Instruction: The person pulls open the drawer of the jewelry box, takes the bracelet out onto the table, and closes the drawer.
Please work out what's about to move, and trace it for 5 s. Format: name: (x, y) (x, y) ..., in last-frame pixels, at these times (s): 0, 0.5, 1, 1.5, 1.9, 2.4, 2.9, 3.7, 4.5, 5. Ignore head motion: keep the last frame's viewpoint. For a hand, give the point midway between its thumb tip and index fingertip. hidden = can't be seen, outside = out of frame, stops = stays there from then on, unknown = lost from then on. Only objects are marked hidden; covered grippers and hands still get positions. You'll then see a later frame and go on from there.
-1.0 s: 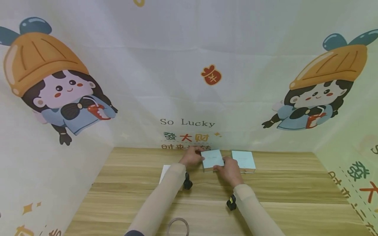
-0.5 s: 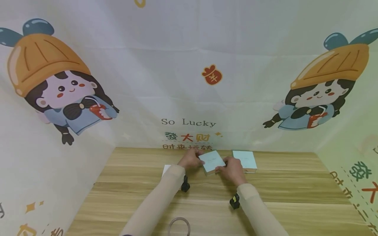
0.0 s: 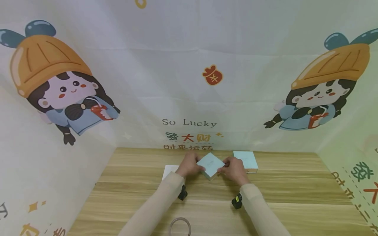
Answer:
mint green jewelry box: (211, 166) (209, 170) (207, 175) stops
left hand: (198, 164) (197, 169) (197, 174) (197, 176) (196, 172) (203, 171) (205, 173) stops
right hand: (214, 163) (212, 163) (209, 165) (208, 165) (211, 164) (214, 169) (211, 173) (212, 174) (212, 174) (216, 174)

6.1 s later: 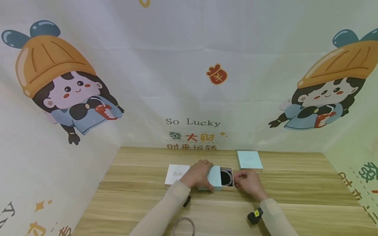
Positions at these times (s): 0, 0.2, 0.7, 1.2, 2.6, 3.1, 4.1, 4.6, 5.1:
right hand: (228, 175) (229, 175) (233, 175) (234, 175) (218, 171) stops

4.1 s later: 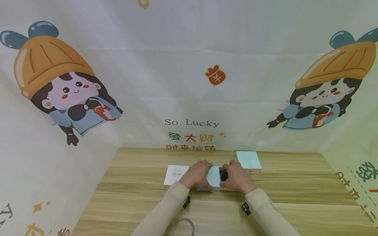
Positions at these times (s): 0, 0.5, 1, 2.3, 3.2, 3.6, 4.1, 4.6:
translucent pale purple bracelet: (227, 176) (228, 175) (229, 176) (215, 222) (212, 227) stops
right hand: (215, 173) (215, 172) (217, 171) (202, 215) (198, 225) (197, 224) (202, 210) (211, 185)

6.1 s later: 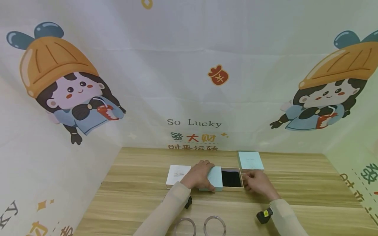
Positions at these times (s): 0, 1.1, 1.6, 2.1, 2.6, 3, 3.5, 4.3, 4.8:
left hand: (209, 174) (209, 173) (209, 173) (209, 173) (209, 174) (209, 174) (210, 174) (210, 169) (203, 166)
right hand: (235, 174) (232, 175) (231, 175) (229, 175) (223, 175) (219, 175) (216, 175) (218, 170) (216, 163)

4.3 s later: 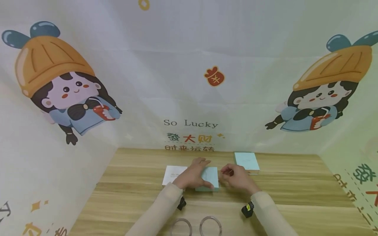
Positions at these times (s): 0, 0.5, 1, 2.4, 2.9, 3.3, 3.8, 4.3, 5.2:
left hand: (206, 169) (199, 167) (196, 177) (195, 173) (195, 167) (195, 164) (194, 163) (206, 158) (232, 156)
right hand: (215, 170) (212, 164) (210, 167) (214, 173) (215, 176) (213, 180) (211, 181) (218, 171) (242, 162)

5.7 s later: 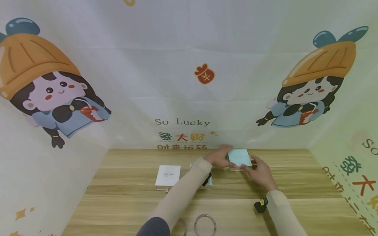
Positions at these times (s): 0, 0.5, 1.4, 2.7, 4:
mint green jewelry box: (240, 159) (240, 159) (236, 166) (237, 175) (238, 176)
left hand: (228, 153) (225, 154) (220, 165) (228, 172) (234, 172)
right hand: (238, 158) (239, 160) (237, 160) (236, 161) (238, 170)

